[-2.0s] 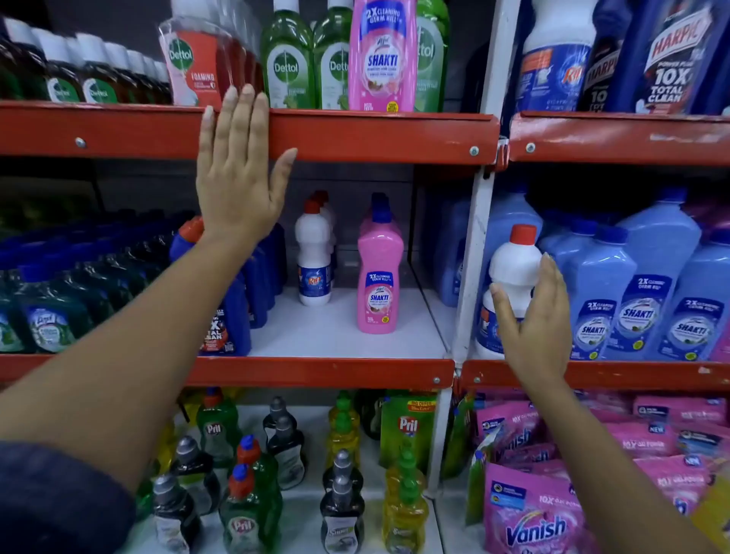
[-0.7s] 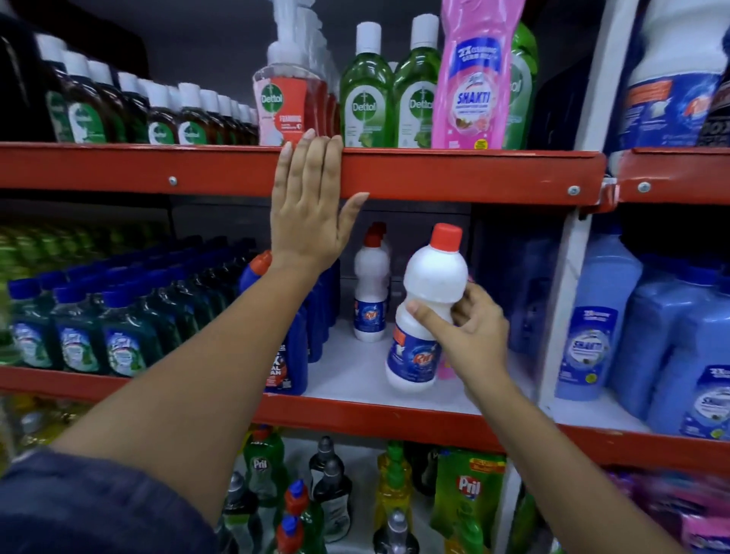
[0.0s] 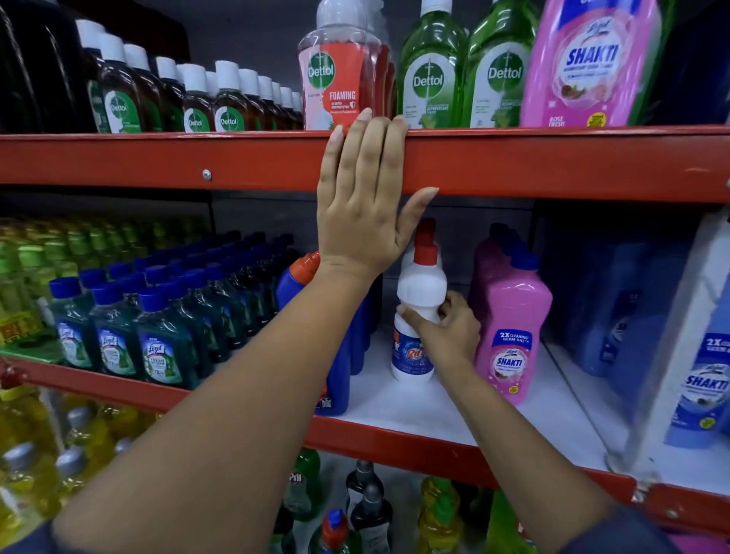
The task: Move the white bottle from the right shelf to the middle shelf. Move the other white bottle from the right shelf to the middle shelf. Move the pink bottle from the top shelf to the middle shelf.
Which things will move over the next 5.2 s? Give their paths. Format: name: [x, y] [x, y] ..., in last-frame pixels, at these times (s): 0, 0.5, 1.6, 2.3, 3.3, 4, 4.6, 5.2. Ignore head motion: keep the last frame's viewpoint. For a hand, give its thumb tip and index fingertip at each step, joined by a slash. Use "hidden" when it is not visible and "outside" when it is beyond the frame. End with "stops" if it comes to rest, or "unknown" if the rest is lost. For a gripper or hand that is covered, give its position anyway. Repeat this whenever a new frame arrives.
white bottle with red cap: hidden hidden outside outside [563, 287] [414, 343] stops
right hand: [397, 307]/[431, 298] [409, 322]/[438, 290] outside outside [540, 286]/[569, 259] [386, 338]/[432, 330] [409, 348]/[465, 307] [585, 117]/[673, 38]

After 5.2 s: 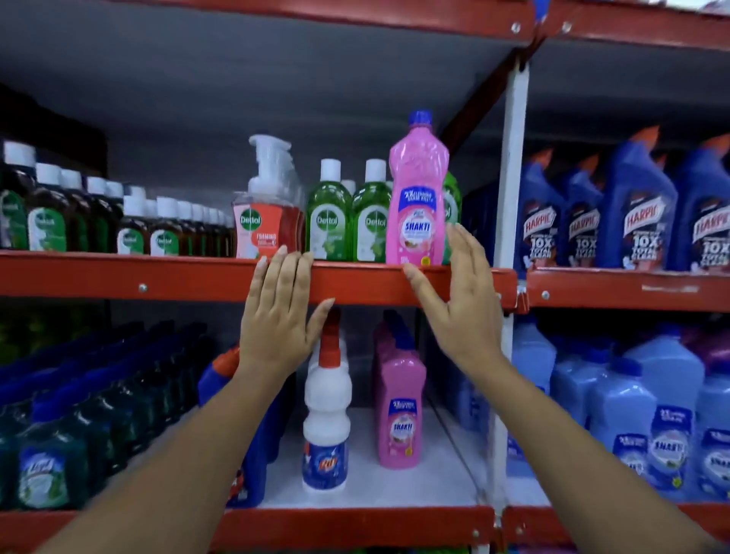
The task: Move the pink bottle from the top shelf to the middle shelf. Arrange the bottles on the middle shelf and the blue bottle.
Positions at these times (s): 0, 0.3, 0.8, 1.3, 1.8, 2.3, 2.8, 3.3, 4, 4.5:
pink Shakti bottle with blue cap: [417, 194] [416, 195] [427, 179] [454, 217] [426, 385] [410, 420] [406, 422] [407, 421] [410, 422] [413, 421]
left hand: [326, 290]/[298, 250] [328, 289]/[299, 251] [327, 290]/[298, 253] [328, 288]/[299, 251] [326, 289]/[297, 250] [325, 289]/[297, 249] [358, 333]/[328, 290] [400, 444]/[387, 435] [402, 450]/[391, 444] [316, 439]/[299, 433]
right hand: [412, 266]/[450, 227] [416, 206]/[436, 195] [427, 185]/[438, 181] [467, 227]/[462, 216] [438, 414]/[440, 381] [415, 445]/[420, 416] [415, 450]/[423, 412] [414, 449]/[421, 426] [423, 454]/[428, 435] [357, 450]/[360, 431]

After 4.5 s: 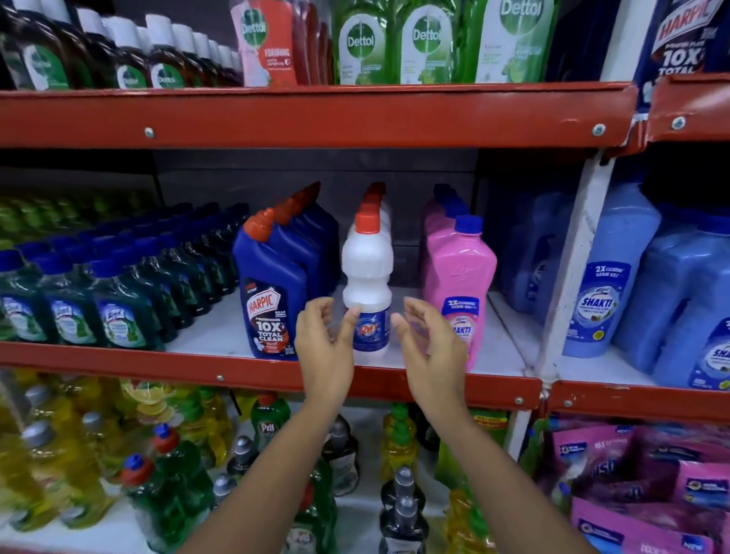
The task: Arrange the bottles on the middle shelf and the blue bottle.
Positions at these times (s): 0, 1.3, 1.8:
left hand: [354, 305]/[337, 300] [264, 319]/[236, 296] [264, 331]/[248, 296]
right hand: [397, 317]/[401, 300] [289, 335]/[307, 303] [279, 343]/[302, 301]

